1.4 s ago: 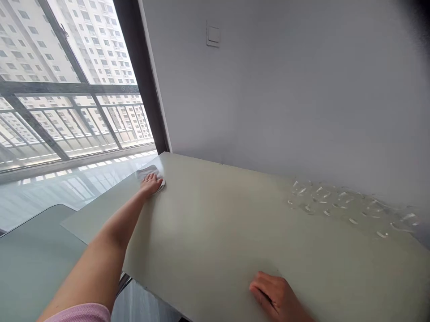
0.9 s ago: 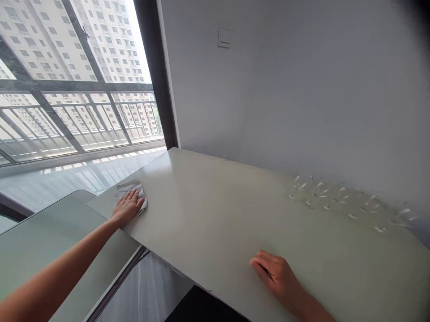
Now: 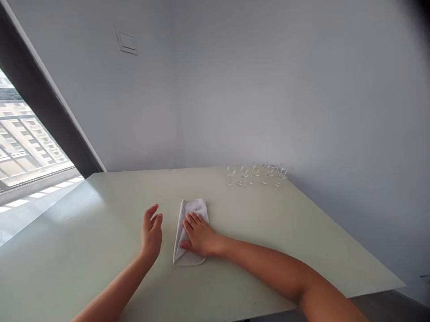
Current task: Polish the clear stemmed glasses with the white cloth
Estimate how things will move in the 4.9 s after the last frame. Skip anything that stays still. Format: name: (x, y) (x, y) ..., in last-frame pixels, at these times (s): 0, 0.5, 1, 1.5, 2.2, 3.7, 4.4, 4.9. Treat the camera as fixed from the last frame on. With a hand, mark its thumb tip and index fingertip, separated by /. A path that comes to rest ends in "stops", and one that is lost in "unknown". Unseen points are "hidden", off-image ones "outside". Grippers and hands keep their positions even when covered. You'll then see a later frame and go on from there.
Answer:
white cloth: (191, 232) (218, 177) (211, 224) (326, 229) (250, 249) stops
clear stemmed glass: (230, 174) (230, 174) (230, 174) (230, 174) (230, 174) (132, 184) (124, 184) (95, 193)
clear stemmed glass: (242, 174) (242, 174) (242, 174) (242, 174) (242, 174) (242, 174) (244, 175) (196, 189)
right hand: (181, 244)/(184, 221) (205, 174)/(213, 171) (205, 222)/(208, 221) (322, 217)/(324, 213) (245, 257)/(236, 236) (215, 203)/(213, 195) (239, 183)/(240, 179) (193, 203)/(192, 193)

